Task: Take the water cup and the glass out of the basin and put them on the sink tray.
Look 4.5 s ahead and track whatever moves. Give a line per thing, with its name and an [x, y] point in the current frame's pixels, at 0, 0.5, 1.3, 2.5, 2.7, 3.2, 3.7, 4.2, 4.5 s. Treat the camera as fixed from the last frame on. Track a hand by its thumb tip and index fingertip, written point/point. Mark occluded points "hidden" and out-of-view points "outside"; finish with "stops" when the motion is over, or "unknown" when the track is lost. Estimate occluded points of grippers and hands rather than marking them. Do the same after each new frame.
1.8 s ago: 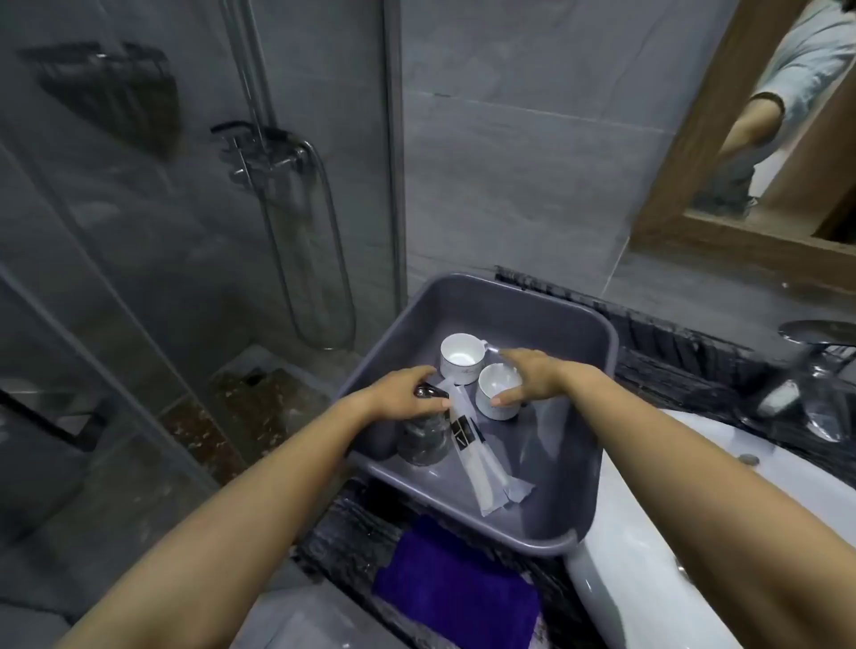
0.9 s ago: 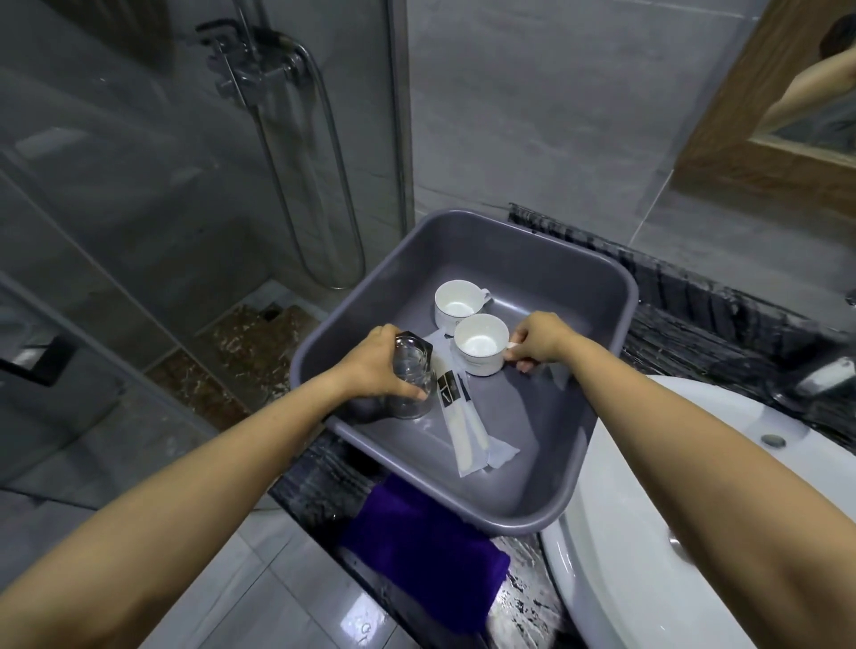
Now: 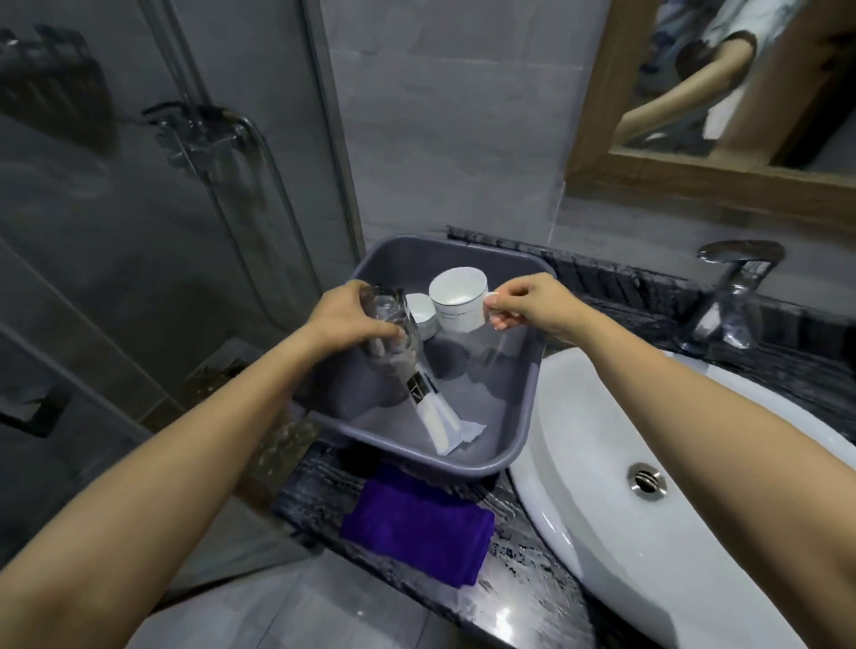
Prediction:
clear faceted drinking glass: [389, 329] [553, 309] outside outside stops
white cup with handle: [459, 298] [661, 312] outside outside outside outside outside outside outside
left hand: [404, 332]/[376, 292] [574, 322]/[543, 249] outside outside outside outside outside outside outside
right hand: [489, 303]/[487, 312] [715, 325]/[699, 334] outside outside outside outside outside outside outside

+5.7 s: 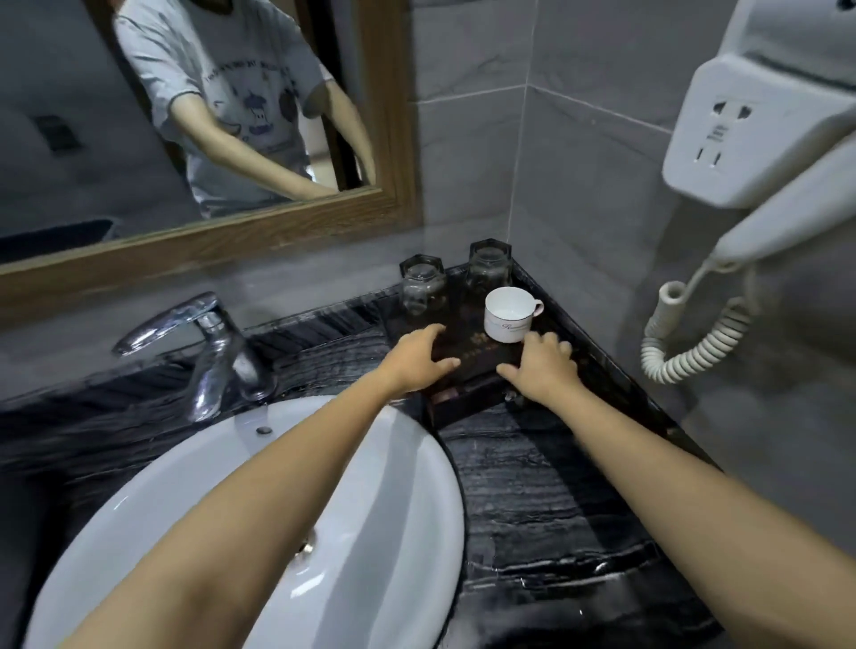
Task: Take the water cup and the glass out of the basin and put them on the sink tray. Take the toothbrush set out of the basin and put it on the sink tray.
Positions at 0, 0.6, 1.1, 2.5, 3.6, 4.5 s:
white cup with handle: hidden outside outside outside outside [422, 339]
wrapped comb packet: hidden outside outside outside [98, 421] [514, 372]
wrapped toothbrush packet: hidden hidden outside outside outside [538, 390]
left hand: [458, 361]/[441, 328] [104, 502]/[119, 492] outside outside outside [442, 356]/[419, 319]
right hand: [498, 366]/[530, 342] [183, 492]/[209, 474] outside outside outside/[21, 403] [517, 336]/[522, 345]

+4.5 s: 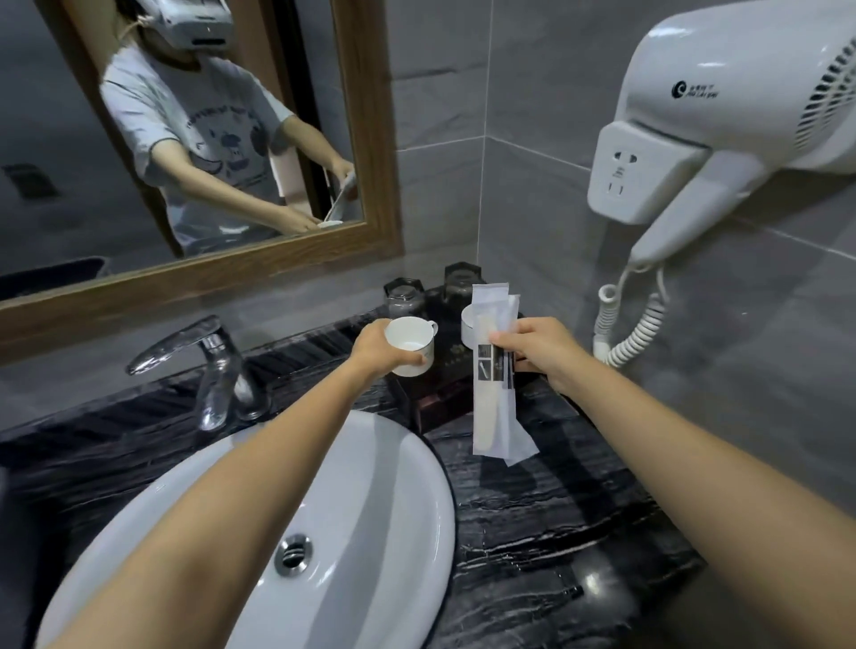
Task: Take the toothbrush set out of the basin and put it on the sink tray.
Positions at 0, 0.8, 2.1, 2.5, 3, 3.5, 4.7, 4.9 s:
wrapped comb packet: [490, 371] [491, 383] [398, 364] [398, 383] [430, 391] [452, 401] [447, 388] [443, 390]
wrapped toothbrush packet: [510, 377] [506, 382] [420, 365] [421, 384] [456, 399] [480, 406] [479, 394] [481, 395]
dark tray drawer with knob: [452, 404] [452, 404] [452, 404] [483, 386] [513, 418] [538, 456] stops
left hand: [427, 360]/[405, 331] [435, 365]/[425, 332] [415, 378]/[417, 374] [416, 396]/[418, 393] [450, 410]/[453, 407] [474, 417]/[474, 409] [470, 404]/[469, 395] [465, 402]/[465, 391]
right hand: [490, 335]/[494, 342] [490, 348]/[487, 348] [487, 395]/[485, 378] [476, 393]/[478, 385] [499, 417]/[500, 409] [530, 450]/[528, 445] [475, 394]/[476, 398] [480, 396]/[477, 397]

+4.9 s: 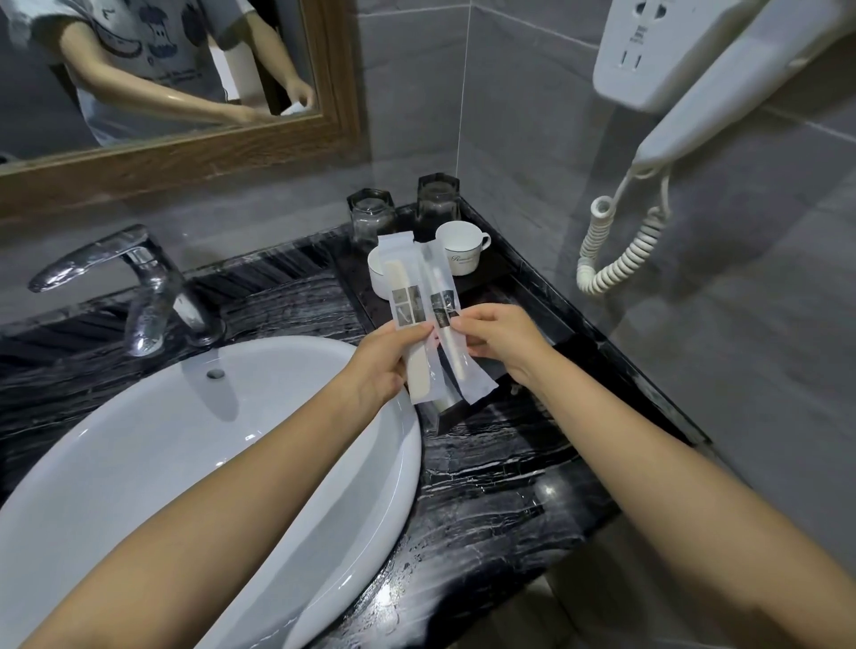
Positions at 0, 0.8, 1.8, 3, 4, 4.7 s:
wrapped comb packet: [412, 316] [385, 292] [399, 284] [425, 290] [486, 288] [469, 332]
wrapped toothbrush packet: [452, 321] [425, 308] [516, 314] [503, 313] [510, 282] [510, 282]
left hand: [434, 329]/[435, 317] [433, 313]/[432, 307] [392, 300]/[406, 297] [409, 310]/[423, 309] [411, 303]/[411, 298] [387, 326]/[393, 312]
right hand: [451, 323]/[447, 323] [453, 317]/[446, 314] [508, 337]/[510, 331] [494, 326]/[501, 329] [478, 317]/[475, 322] [472, 349]/[474, 348]

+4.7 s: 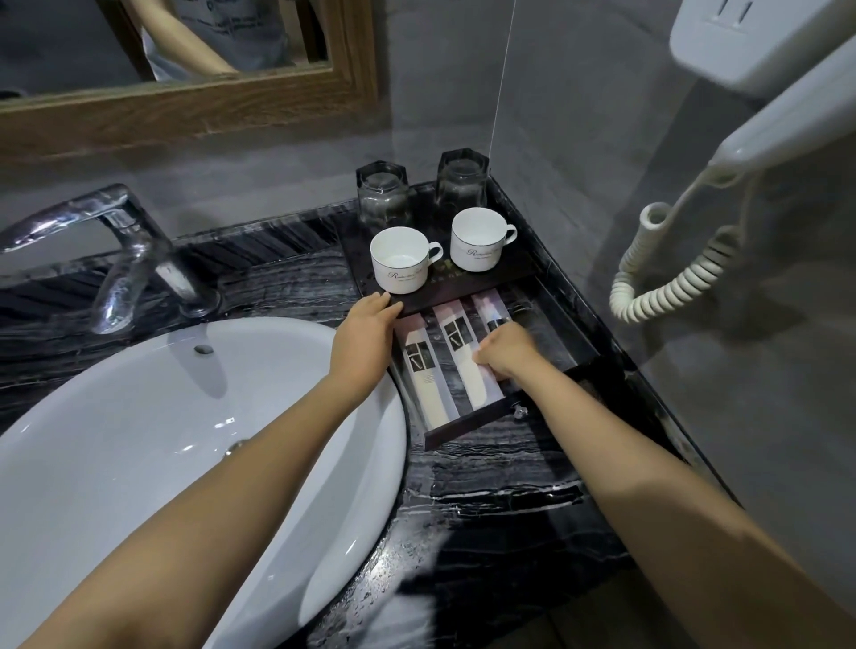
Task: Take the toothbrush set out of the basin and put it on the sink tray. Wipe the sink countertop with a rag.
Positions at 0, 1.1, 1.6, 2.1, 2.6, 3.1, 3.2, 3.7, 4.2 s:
dark tray drawer with knob: [510, 403] [510, 403] [513, 399] [490, 355] [465, 312] stops
left hand: [384, 322]/[394, 307] [383, 326]/[393, 309] [395, 328]/[393, 316] [419, 335]/[395, 297] [422, 342]/[394, 297] [413, 343]/[393, 297] [405, 352]/[385, 302] [308, 428]/[305, 376] outside/[33, 620]
right hand: [478, 357]/[481, 355] [507, 359]/[506, 352] [511, 405]/[525, 407] [489, 360]/[495, 361] [467, 319]/[470, 318] [447, 329]/[465, 312] [444, 336]/[467, 311] [366, 402]/[403, 365] outside/[146, 600]

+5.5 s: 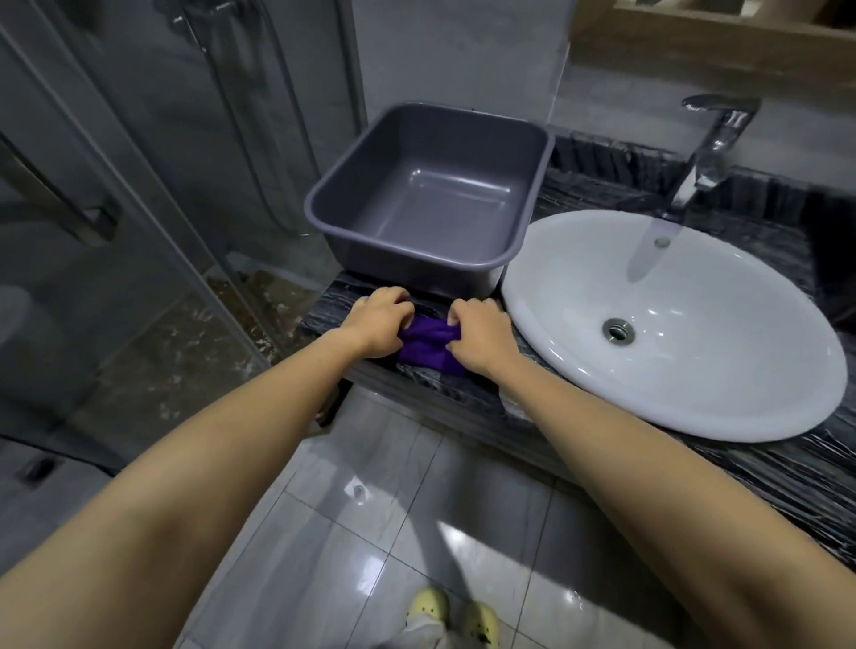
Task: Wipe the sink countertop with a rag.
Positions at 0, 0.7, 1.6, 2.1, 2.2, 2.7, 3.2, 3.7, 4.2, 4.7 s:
purple rag: [428, 344] [604, 309] outside outside outside outside outside outside outside outside
left hand: [396, 341]/[401, 328] [580, 292]/[587, 277] outside outside outside outside/[855, 372] outside/[855, 370] outside/[850, 364] [837, 441]/[800, 389] [843, 445]/[794, 393]
right hand: [455, 342]/[452, 325] [657, 312]/[661, 292] outside outside outside outside outside outside outside/[850, 414] [853, 529]/[822, 472]

